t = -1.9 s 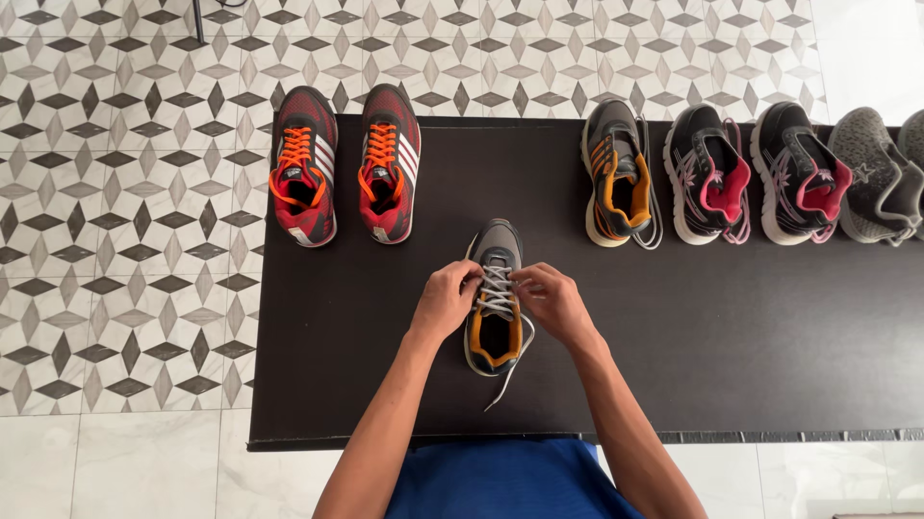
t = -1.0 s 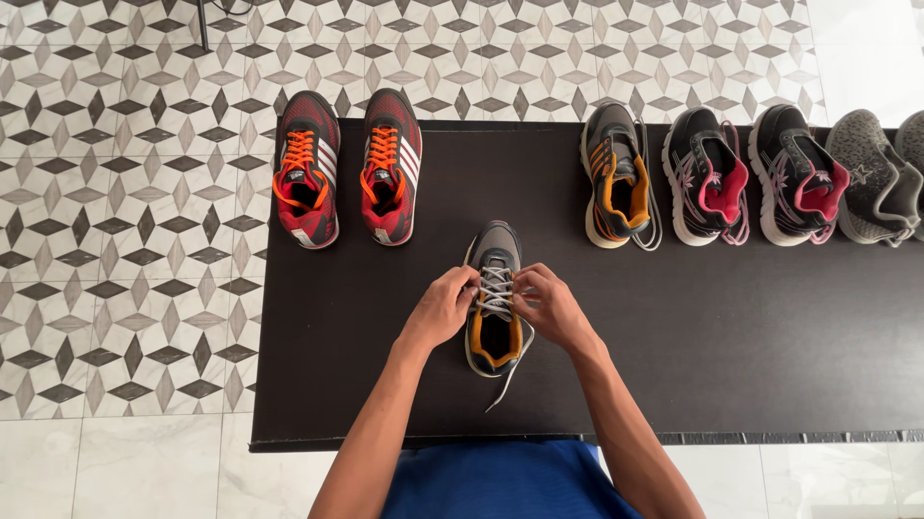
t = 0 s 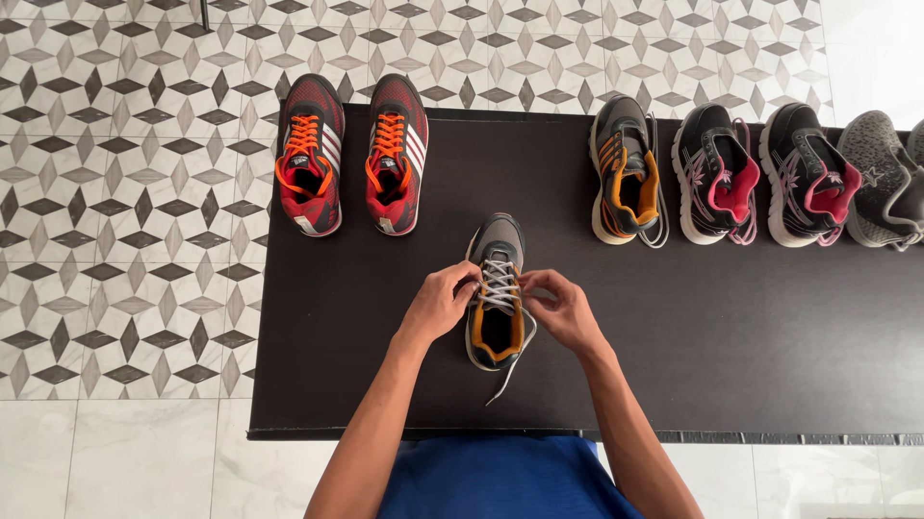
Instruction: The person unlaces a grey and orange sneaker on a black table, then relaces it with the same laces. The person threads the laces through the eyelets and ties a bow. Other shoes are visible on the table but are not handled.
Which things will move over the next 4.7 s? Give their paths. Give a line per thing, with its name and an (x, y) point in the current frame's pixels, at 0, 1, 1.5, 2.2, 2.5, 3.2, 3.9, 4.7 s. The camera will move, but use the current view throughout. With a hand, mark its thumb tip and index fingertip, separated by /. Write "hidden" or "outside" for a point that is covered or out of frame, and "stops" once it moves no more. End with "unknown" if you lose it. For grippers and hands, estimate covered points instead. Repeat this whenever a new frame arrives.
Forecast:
left hand: (477, 284)/(479, 277) (479, 298)/(478, 291) (474, 303)/(472, 296) (472, 309)/(469, 304) (457, 314)/(454, 309) (499, 312)/(495, 303) (494, 315)/(490, 301) (495, 309)/(487, 310)
right hand: (523, 297)/(523, 292) (520, 302)/(516, 291) (525, 301)/(525, 297) (529, 321)/(527, 315) (550, 315)/(548, 309) (508, 326)/(511, 315) (507, 317)/(513, 310) (510, 314)/(516, 305)

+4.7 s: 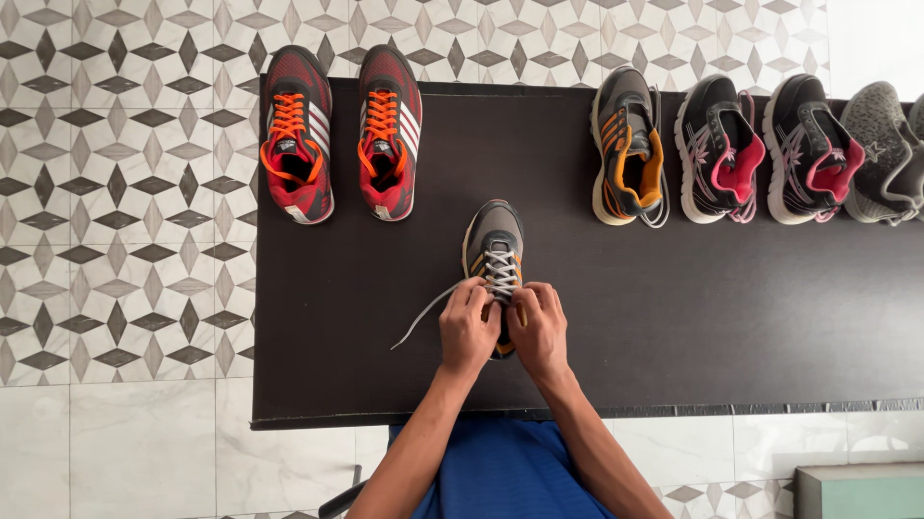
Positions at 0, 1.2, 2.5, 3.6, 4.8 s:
light grey shoelace: (500, 274) (501, 278) (504, 295) (500, 286) (501, 289)
left hand: (494, 299)/(487, 301) (468, 300)/(467, 299) (508, 276)/(532, 288) (393, 307)/(397, 301) (470, 297)/(472, 304)
right hand: (510, 303)/(516, 295) (539, 315)/(537, 309) (530, 328)/(514, 313) (586, 305)/(574, 303) (539, 309)/(529, 314)

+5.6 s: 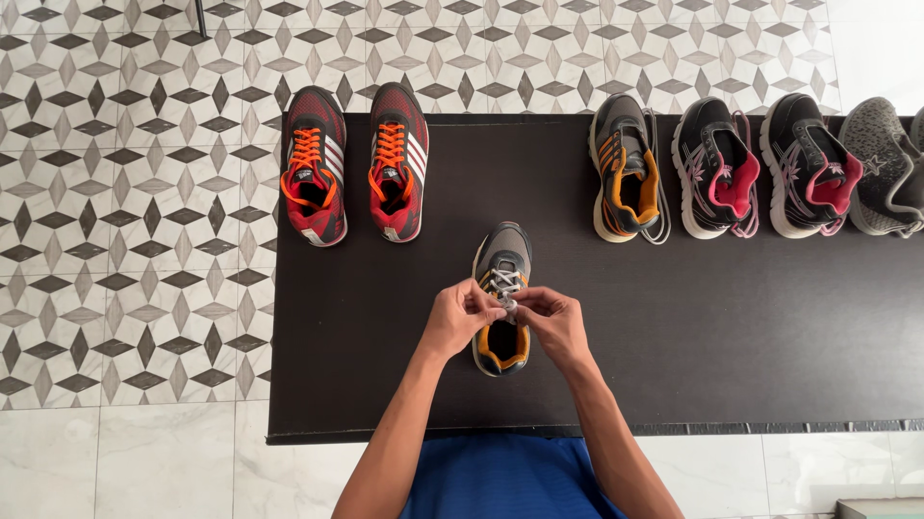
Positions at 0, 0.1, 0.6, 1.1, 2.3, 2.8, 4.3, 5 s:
left hand: (503, 311)/(488, 309) (504, 307)/(479, 310) (502, 304)/(490, 308) (494, 295)/(512, 287) (463, 308)/(460, 301) (449, 288)/(443, 289) (447, 311)/(447, 304) (427, 315)/(435, 331)
right hand: (512, 307)/(510, 298) (512, 308)/(506, 300) (517, 307)/(508, 305) (504, 311)/(506, 303) (535, 321)/(537, 307) (545, 342)/(546, 335) (686, 333)/(687, 337) (513, 322)/(517, 296)

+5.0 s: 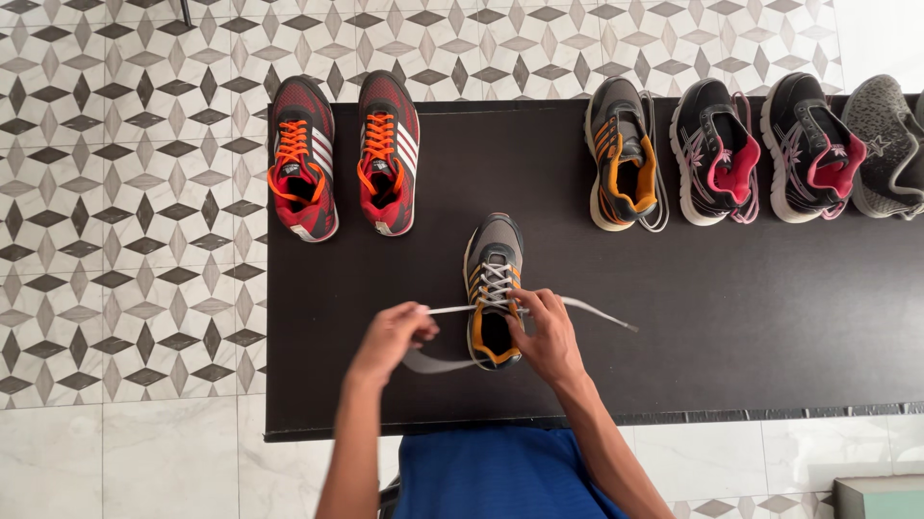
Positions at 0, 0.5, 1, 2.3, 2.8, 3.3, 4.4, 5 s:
left hand: (423, 310)/(431, 325) (482, 307)/(484, 294) (487, 308)/(486, 303) (483, 288)/(486, 279) (487, 281)/(489, 275) (482, 286)/(485, 280) (485, 310)/(483, 300) (484, 316)/(483, 306)
right hand: (509, 317)/(513, 291) (515, 306)/(520, 301) (518, 310)/(520, 306) (520, 291)/(512, 277) (517, 284)/(519, 283) (521, 293)/(518, 287) (522, 316)/(518, 305) (518, 315)/(517, 305)

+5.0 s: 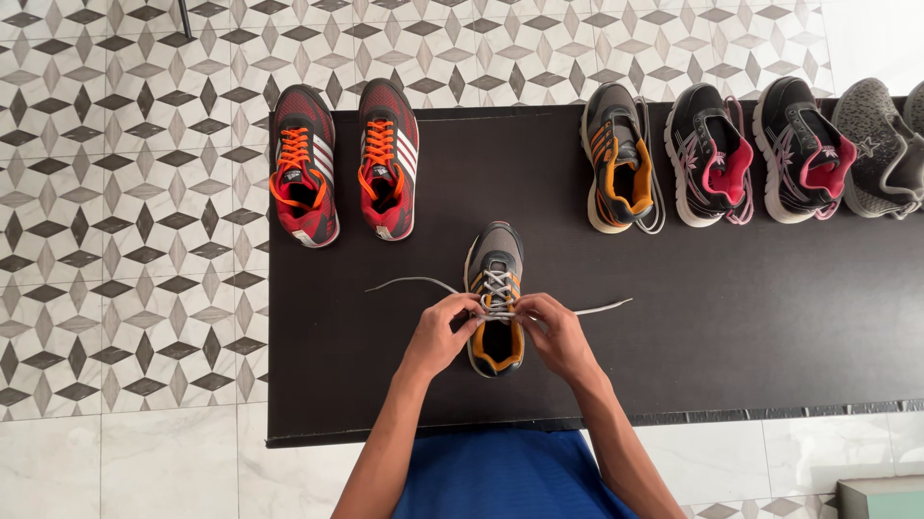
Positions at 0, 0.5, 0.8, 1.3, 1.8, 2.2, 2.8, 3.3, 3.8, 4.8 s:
left hand: (483, 319)/(482, 308) (477, 318)/(476, 307) (459, 316)/(457, 312) (486, 333)/(478, 309) (490, 315)/(478, 294) (464, 321)/(463, 323) (451, 401)/(459, 393) (486, 331)/(490, 326) (485, 357)/(482, 333) (492, 338)/(481, 320)
right hand: (516, 317)/(515, 307) (516, 326)/(517, 306) (537, 321)/(533, 315) (513, 335)/(520, 320) (505, 319)/(513, 306) (536, 329)/(536, 313) (584, 400)/(576, 403) (529, 328)/(525, 319) (525, 355)/(525, 330) (522, 347)/(519, 325)

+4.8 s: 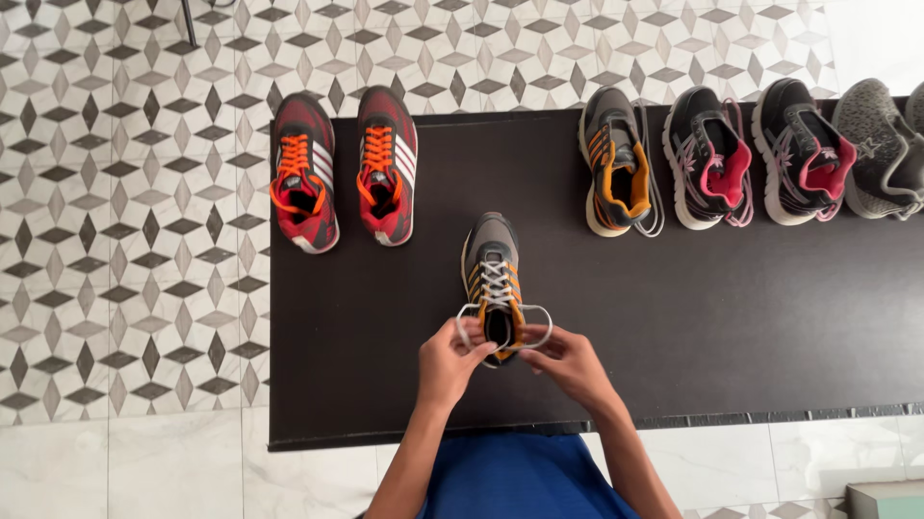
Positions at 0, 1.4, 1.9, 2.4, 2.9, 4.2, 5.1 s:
grey and orange sneaker: (492, 288) (492, 288) (495, 291) (495, 289) (493, 290) (468, 158) (469, 167)
light grey shoelace: (495, 285) (495, 290) (497, 288) (498, 288) (496, 289) (472, 157) (467, 161)
left hand: (495, 343)/(483, 326) (465, 333)/(469, 331) (492, 343)/(486, 343) (494, 334)/(480, 342) (493, 329)/(466, 320) (477, 215)/(446, 183) (475, 285)/(447, 243)
right hand: (525, 352)/(522, 330) (540, 340)/(533, 333) (519, 346)/(517, 342) (513, 337)/(520, 334) (506, 335)/(527, 313) (491, 194)/(493, 190) (506, 242)/(507, 230)

